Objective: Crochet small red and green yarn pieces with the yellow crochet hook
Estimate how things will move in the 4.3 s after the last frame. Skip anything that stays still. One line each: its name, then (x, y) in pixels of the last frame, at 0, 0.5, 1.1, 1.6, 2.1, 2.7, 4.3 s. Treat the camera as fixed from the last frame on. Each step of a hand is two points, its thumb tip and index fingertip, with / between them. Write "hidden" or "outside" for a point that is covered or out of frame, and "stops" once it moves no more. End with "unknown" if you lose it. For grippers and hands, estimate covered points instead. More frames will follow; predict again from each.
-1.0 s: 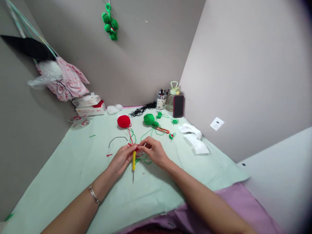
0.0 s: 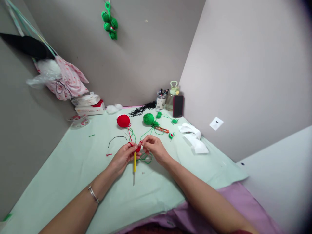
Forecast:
small red crocheted piece: (138, 149) (137, 147) (136, 149) (135, 149) (131, 146) hidden hidden
orange thread snips: (163, 129) (163, 129) (163, 129) (163, 129) (163, 129) (163, 125) (139, 144)
left hand: (139, 145)/(138, 147) (138, 144)/(135, 146) (141, 146)/(136, 147) (136, 143)/(137, 143) (134, 141)/(136, 140) unknown
right hand: (142, 144)/(144, 144) (139, 146)/(140, 143) (139, 148)/(138, 148) (141, 148)/(137, 148) (152, 136)/(151, 134) (161, 127)/(163, 122) (142, 144)/(142, 149)

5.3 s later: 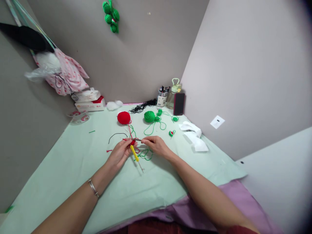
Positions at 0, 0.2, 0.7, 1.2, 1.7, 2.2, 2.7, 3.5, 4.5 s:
yellow crochet hook: hidden (135, 154) (135, 153) (147, 160) (168, 162) (159, 161) (167, 158) (171, 161) (167, 161)
small red crocheted piece: hidden (133, 143) (133, 142) (138, 143) (148, 160) (144, 163) (151, 161) (152, 163) (147, 156)
orange thread snips: (139, 140) (139, 139) (163, 128) (164, 132) stops
right hand: (142, 140)/(141, 145) (142, 140)/(141, 144) (160, 127)/(159, 120) (138, 152)/(133, 149) (155, 157)/(149, 157) (145, 161)/(144, 157) (152, 159)/(155, 159) (152, 160)/(155, 161) (149, 156)/(148, 158)

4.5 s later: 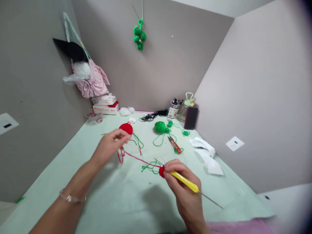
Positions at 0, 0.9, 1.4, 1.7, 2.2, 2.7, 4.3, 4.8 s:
yellow crochet hook: (185, 181) (182, 183) (183, 185) (179, 185) stops
small red crocheted piece: (162, 172) (161, 174) (161, 175) stops
red yarn ball: (126, 129) (128, 132) (127, 136) (130, 136) (128, 133) (130, 131) (111, 117) (111, 117)
left hand: (133, 137)/(130, 143) (127, 132)/(125, 128) (127, 133)/(125, 129) (129, 140)/(127, 137) (128, 134)/(126, 131) (130, 134)/(129, 130) unknown
right hand: (164, 171)/(164, 174) (163, 173)/(164, 178) (164, 174)/(163, 179) (161, 175)/(161, 180) (163, 175)/(162, 180) (162, 176)/(161, 181) (161, 178)/(161, 182) (163, 178)/(163, 180)

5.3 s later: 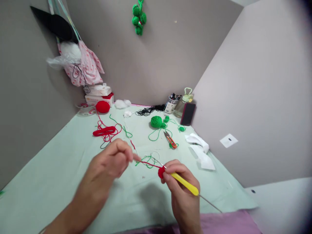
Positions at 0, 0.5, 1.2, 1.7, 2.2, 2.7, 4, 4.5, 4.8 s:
yellow crochet hook: (185, 183) (183, 181) (177, 182) (176, 176) (177, 177) (177, 173) (185, 178) (184, 179) (188, 180)
small red crocheted piece: (161, 173) (160, 169) (155, 165) (154, 167) (156, 172) (153, 172) (150, 170) (151, 173) (149, 170)
right hand: (164, 172)/(165, 175) (162, 168)/(165, 171) (159, 168)/(159, 173) (158, 168)/(159, 165) (160, 172)/(159, 170) (162, 169)/(157, 167) (168, 170)/(161, 169) (166, 172)/(159, 170) (170, 171)/(162, 169)

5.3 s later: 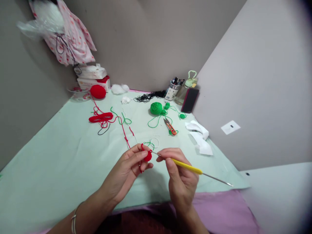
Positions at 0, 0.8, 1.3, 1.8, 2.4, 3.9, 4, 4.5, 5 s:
yellow crochet hook: (187, 166) (186, 169) (187, 169) (193, 164) (189, 166) (183, 166) (181, 169) (179, 170) (178, 160)
small red crocheted piece: (148, 157) (148, 157) (155, 163) (150, 159) (150, 159) (156, 166) (155, 166) (155, 165) (153, 158)
left hand: (150, 150)/(149, 150) (151, 150)/(150, 152) (161, 157)/(160, 155) (154, 153)/(154, 153) (153, 152)/(153, 153) (160, 161)/(156, 139) (159, 161)/(154, 137) (159, 162)/(151, 136) (156, 156)/(150, 137)
right hand: (168, 158)/(160, 157) (166, 161)/(158, 160) (167, 158)/(160, 156) (175, 156)/(167, 155) (169, 158)/(162, 158) (163, 160)/(158, 161) (161, 162)/(155, 161) (160, 162)/(154, 161) (162, 155)/(157, 155)

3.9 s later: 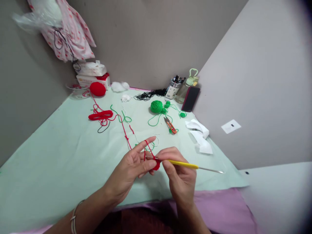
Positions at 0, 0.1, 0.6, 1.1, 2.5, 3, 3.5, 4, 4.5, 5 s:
yellow crochet hook: (183, 164) (181, 167) (179, 168) (179, 159) (176, 172) (192, 159) (208, 157) (205, 161) (199, 159) (172, 137)
small red crocheted piece: (156, 164) (155, 164) (155, 163) (153, 156) (152, 155) (167, 165) (202, 185) (198, 192) (193, 186) (158, 155)
loose green yarn strand: (149, 146) (149, 146) (149, 146) (149, 146) (149, 146) (149, 146) (149, 146) (149, 144) (161, 118) (153, 137)
left hand: (160, 159)/(157, 137) (159, 159)/(155, 135) (159, 160)/(152, 134) (156, 154)/(151, 135) (155, 151)/(152, 139) (157, 162)/(159, 151) (127, 111)/(125, 112) (155, 137)/(155, 134) (154, 106)/(151, 109) (161, 125)/(161, 131)
right hand: (164, 158)/(158, 159) (161, 160)/(156, 159) (160, 160)/(154, 159) (162, 153)/(157, 153) (159, 158)/(153, 153) (181, 160)/(175, 161) (205, 168)/(203, 177) (202, 175)/(197, 185) (198, 169)/(190, 176) (159, 139)/(154, 137)

